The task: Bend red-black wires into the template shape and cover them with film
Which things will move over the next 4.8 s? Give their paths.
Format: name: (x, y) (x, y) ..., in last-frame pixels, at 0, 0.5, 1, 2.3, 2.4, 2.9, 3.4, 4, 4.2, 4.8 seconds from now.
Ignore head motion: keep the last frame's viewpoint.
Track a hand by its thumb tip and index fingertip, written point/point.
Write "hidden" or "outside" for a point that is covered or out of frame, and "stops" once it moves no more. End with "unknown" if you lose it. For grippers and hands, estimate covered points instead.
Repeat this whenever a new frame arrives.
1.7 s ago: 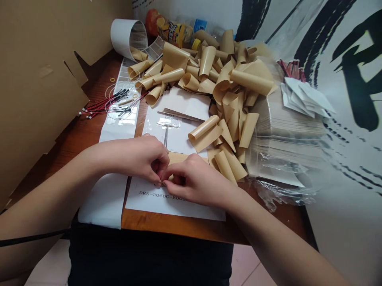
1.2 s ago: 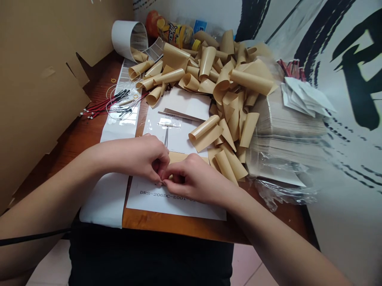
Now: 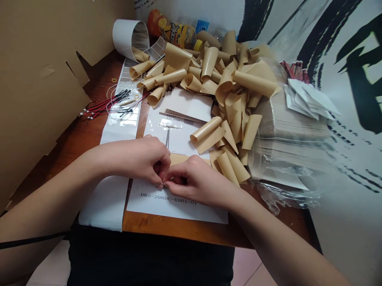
left hand: (157, 182)/(160, 183) (157, 182)/(159, 184) (157, 183)/(158, 183) (159, 176)/(157, 178) (162, 177)/(160, 180) stops

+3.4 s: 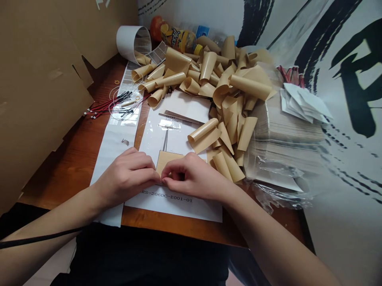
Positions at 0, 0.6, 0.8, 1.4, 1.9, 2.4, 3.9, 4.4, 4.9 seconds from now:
left hand: (161, 174)/(156, 180) (160, 174)/(156, 180) (159, 173)/(157, 180) (159, 174)/(157, 181) (159, 174)/(157, 180) (160, 175)/(156, 180) (151, 181)/(153, 182) (152, 178)/(152, 186) (146, 180)/(155, 186)
right hand: (167, 181)/(164, 186) (166, 180)/(164, 186) (165, 180)/(164, 186) (166, 180)/(165, 186) (166, 181)/(164, 185) (167, 181)/(165, 185) (171, 174)/(171, 179) (169, 178)/(169, 181) (164, 179)/(167, 183)

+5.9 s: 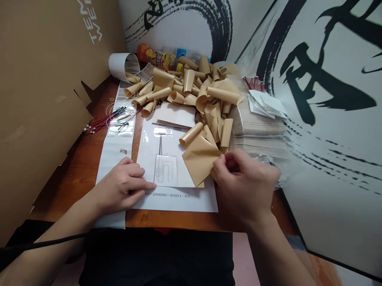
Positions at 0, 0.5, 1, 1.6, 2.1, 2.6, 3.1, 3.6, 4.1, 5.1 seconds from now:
brown backing paper: (200, 159) (322, 109) (248, 78) (213, 104) (214, 104) (214, 101) stops
red-black wire assembly: hidden hidden hidden hidden hidden hidden hidden (165, 121) (179, 125) (173, 124)
left hand: (144, 184)/(156, 189) (143, 184)/(155, 189) (143, 184)/(156, 188) (140, 148)/(149, 144) (129, 115)/(125, 108) (130, 124)/(129, 121) (128, 114)/(129, 111) (159, 123)/(159, 123) (167, 129)/(167, 127) (151, 123)/(158, 123)
right hand: (223, 156)/(223, 169) (331, 119)/(324, 125) (250, 88)/(245, 93) (216, 116)/(215, 120) (221, 116)/(216, 117) (220, 113)/(216, 115) (240, 103)/(230, 107) (210, 114)/(209, 108) (192, 126)/(186, 128) (189, 127)/(189, 130)

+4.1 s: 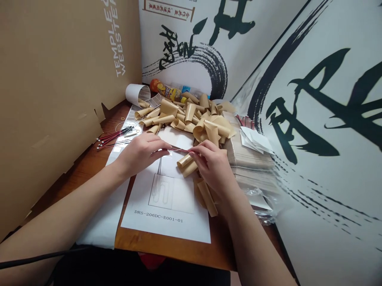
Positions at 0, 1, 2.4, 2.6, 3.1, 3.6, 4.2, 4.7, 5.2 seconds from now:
left hand: (170, 152)/(170, 150) (156, 144)/(162, 144) (156, 145)/(158, 144) (158, 146)/(160, 144) (160, 148)/(163, 139) (162, 148)/(161, 145) (164, 139)/(162, 147) (171, 155)/(169, 159) (176, 159)/(171, 167)
right hand: (192, 151)/(187, 152) (189, 152)/(189, 154) (192, 151)/(188, 152) (194, 149)/(189, 152) (195, 149)/(190, 152) (195, 148)/(189, 152) (194, 149)/(189, 151) (192, 149)/(190, 145) (190, 147)/(190, 152)

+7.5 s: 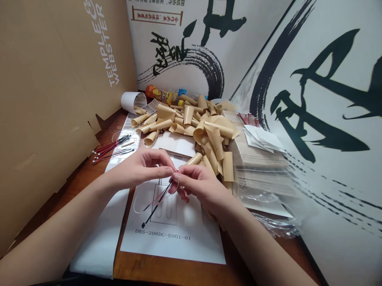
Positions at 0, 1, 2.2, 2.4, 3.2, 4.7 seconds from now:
red-black wire assembly: (161, 197) (162, 199) (174, 158) (174, 158) (167, 161) (171, 153)
left hand: (176, 171)/(173, 175) (176, 168)/(173, 171) (171, 161)/(170, 149) (171, 160)/(169, 150) (167, 148)/(165, 137) (162, 146)/(157, 127)
right hand: (170, 174)/(173, 185) (168, 179)/(170, 184) (190, 154)/(194, 157) (189, 154)/(192, 155) (172, 174)/(174, 172) (182, 162)/(182, 166)

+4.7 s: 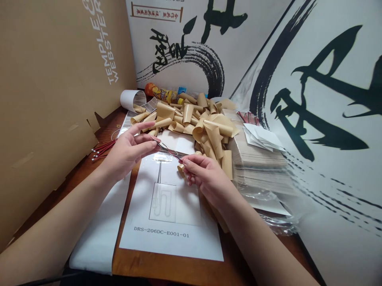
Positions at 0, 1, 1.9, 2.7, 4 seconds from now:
red-black wire assembly: (169, 151) (167, 145) (172, 167) (166, 182) (169, 194)
left hand: (160, 144)/(155, 125) (141, 125)/(142, 131) (173, 168)/(164, 176) (174, 171)/(165, 178) (179, 179)/(168, 184)
right hand: (181, 160)/(181, 164) (184, 157)/(187, 153) (186, 156)/(190, 151) (180, 162)/(185, 158) (173, 168)/(176, 164)

